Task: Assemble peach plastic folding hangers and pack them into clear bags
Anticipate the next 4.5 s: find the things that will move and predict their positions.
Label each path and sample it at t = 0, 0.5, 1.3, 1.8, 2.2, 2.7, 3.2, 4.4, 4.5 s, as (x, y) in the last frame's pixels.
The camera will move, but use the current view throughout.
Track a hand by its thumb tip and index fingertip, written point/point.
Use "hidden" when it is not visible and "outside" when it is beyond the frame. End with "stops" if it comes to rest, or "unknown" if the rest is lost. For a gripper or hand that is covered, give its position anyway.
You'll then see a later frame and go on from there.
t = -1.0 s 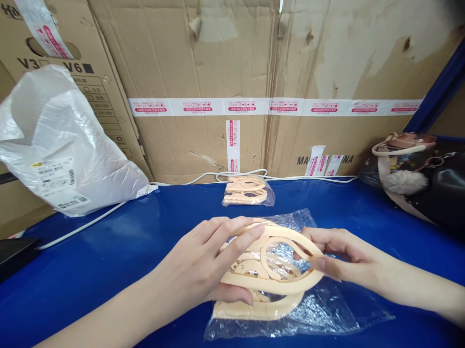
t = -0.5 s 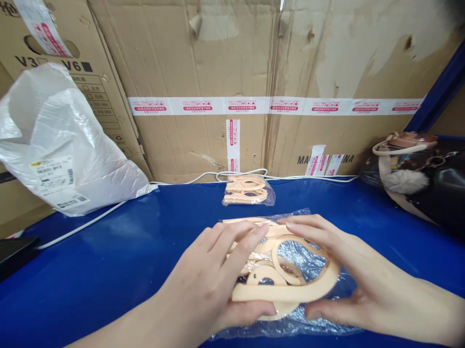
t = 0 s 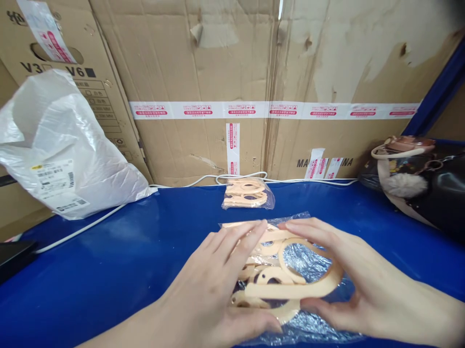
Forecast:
peach folding hanger: (292, 263) (346, 234) (289, 249) (269, 251) (259, 250) (256, 251) hidden (259, 251) (258, 248)
clear plastic bag of peach hangers: (285, 290) (282, 280) (278, 282) (277, 283) (276, 283) (277, 282) (286, 277) (261, 265) (260, 256)
left hand: (278, 327)/(267, 228) (241, 293)/(244, 227) (244, 290)/(242, 222) (245, 282)/(242, 219) (244, 277)/(245, 226) (246, 277)/(247, 228) (298, 302)/(300, 251) (308, 311)/(307, 313) (306, 296)/(303, 302)
right hand: (306, 293)/(289, 227) (360, 248)/(319, 203) (312, 280)/(281, 216) (306, 267)/(282, 216) (294, 255)/(278, 216) (287, 252)/(275, 219) (302, 218)/(292, 198) (288, 246)/(268, 224) (294, 228)/(287, 217)

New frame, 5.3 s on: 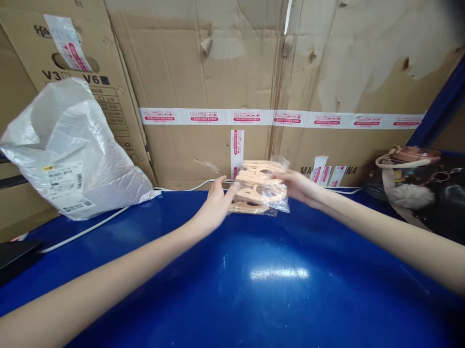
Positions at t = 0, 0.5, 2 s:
clear plastic bag of peach hangers: (260, 182) (253, 189) (256, 192)
right hand: (271, 174)/(262, 170) (254, 184)/(252, 177) (252, 175)/(252, 173)

